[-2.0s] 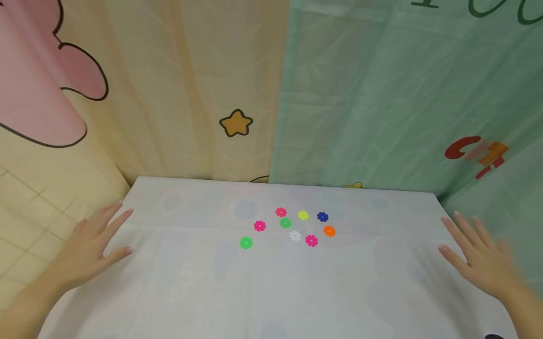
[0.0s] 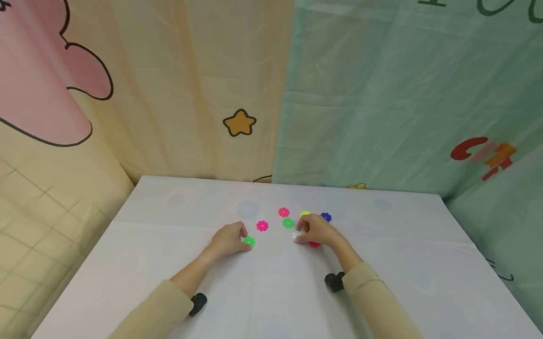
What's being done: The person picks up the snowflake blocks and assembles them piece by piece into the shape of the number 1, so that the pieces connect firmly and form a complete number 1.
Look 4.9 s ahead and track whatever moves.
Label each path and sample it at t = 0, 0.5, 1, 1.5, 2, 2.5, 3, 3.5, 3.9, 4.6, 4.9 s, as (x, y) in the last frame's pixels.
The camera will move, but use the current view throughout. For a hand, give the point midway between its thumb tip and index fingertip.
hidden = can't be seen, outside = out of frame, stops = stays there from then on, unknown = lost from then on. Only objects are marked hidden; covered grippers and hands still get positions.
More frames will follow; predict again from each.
green snowflake block: (249, 242) (250, 242) (253, 242) (263, 244) (272, 249) (272, 247) (269, 244) (268, 248) (270, 251) (273, 254) (272, 257)
white snowflake block: (296, 236) (297, 235) (292, 236) (282, 237) (281, 236) (280, 236) (278, 235) (276, 237) (275, 240) (277, 243) (276, 245)
left hand: (246, 245) (247, 245) (251, 244) (260, 247) (271, 249) (271, 248) (266, 243) (267, 246) (269, 250) (271, 251) (269, 254)
right hand: (295, 237) (294, 237) (289, 237) (279, 237) (281, 237) (281, 236) (279, 238) (276, 242) stops

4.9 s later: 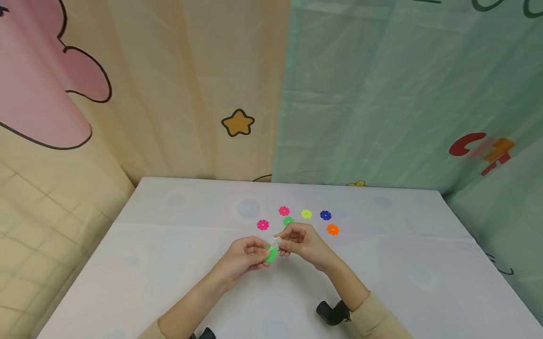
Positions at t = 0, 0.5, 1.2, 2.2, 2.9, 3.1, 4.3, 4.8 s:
right hand: (276, 244) (274, 244) (271, 244) (301, 228) (317, 232) (317, 235) (313, 239) (307, 236)

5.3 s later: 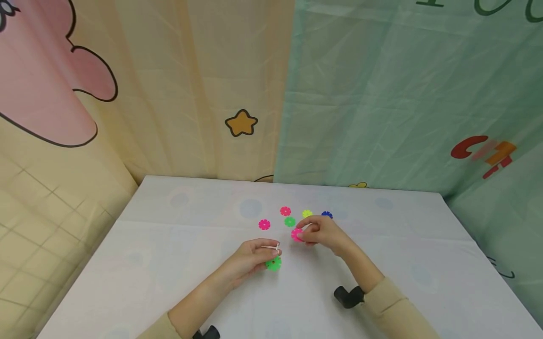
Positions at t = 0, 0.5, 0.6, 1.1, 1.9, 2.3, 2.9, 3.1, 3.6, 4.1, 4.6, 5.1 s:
pink snowflake block: (297, 234) (286, 238) (285, 240) (283, 241) (284, 243) (283, 242) (281, 243) (280, 243) (280, 242) (279, 246) (276, 245) (271, 244)
right hand: (296, 234) (284, 237) (282, 238) (280, 239) (282, 241) (280, 239) (280, 239) (280, 240) (281, 241) (278, 245) (276, 239) (271, 224)

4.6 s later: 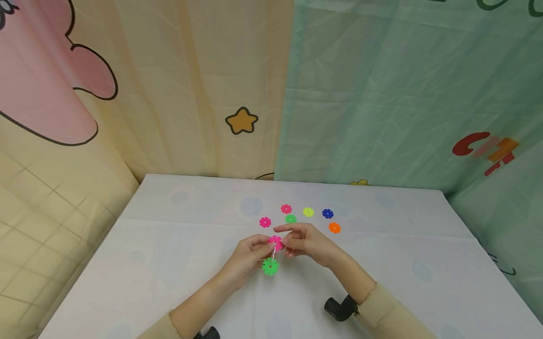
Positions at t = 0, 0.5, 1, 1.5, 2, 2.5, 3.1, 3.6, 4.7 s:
white snowflake block: (274, 252) (270, 251) (268, 250) (267, 250) (264, 249) (265, 249) (265, 250) (264, 254) (267, 264)
pink snowflake block: (277, 243) (272, 242) (270, 241) (269, 240) (266, 240) (268, 239) (269, 241) (270, 244) (273, 255)
pink snowflake block: (266, 222) (266, 222) (266, 222) (266, 223) (267, 223) (273, 224) (274, 228) (273, 231) (273, 242)
right hand: (277, 237) (272, 222) (266, 220) (263, 226) (264, 223) (271, 223) (273, 227) (272, 228) (272, 244)

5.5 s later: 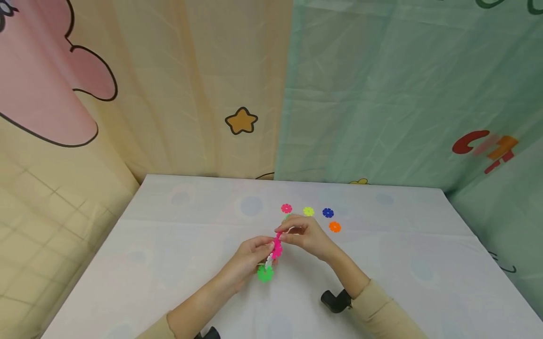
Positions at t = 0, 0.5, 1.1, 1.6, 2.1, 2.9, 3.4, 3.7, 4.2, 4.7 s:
orange snowflake block: (335, 227) (335, 227) (335, 227) (335, 227) (335, 227) (335, 227) (335, 227) (334, 226) (329, 229) (314, 227)
right hand: (276, 236) (276, 238) (280, 234) (297, 226) (319, 220) (338, 220) (335, 226) (335, 227) (329, 228) (313, 226)

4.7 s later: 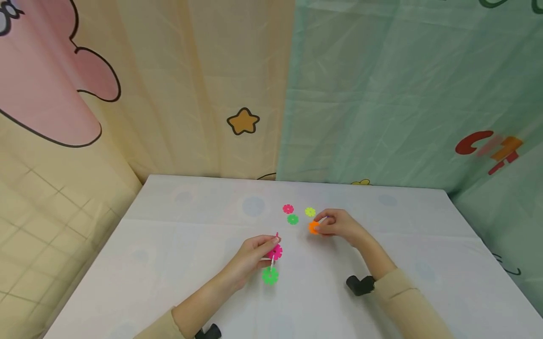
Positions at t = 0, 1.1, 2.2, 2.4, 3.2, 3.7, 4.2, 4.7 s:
orange snowflake block: (315, 228) (289, 233) (288, 235) (286, 235) stops
left hand: (277, 242) (283, 250) (284, 252) (283, 251) (277, 250) (281, 250) (281, 249) (282, 243)
right hand: (314, 227) (288, 231) (285, 232) (285, 234) (282, 235) stops

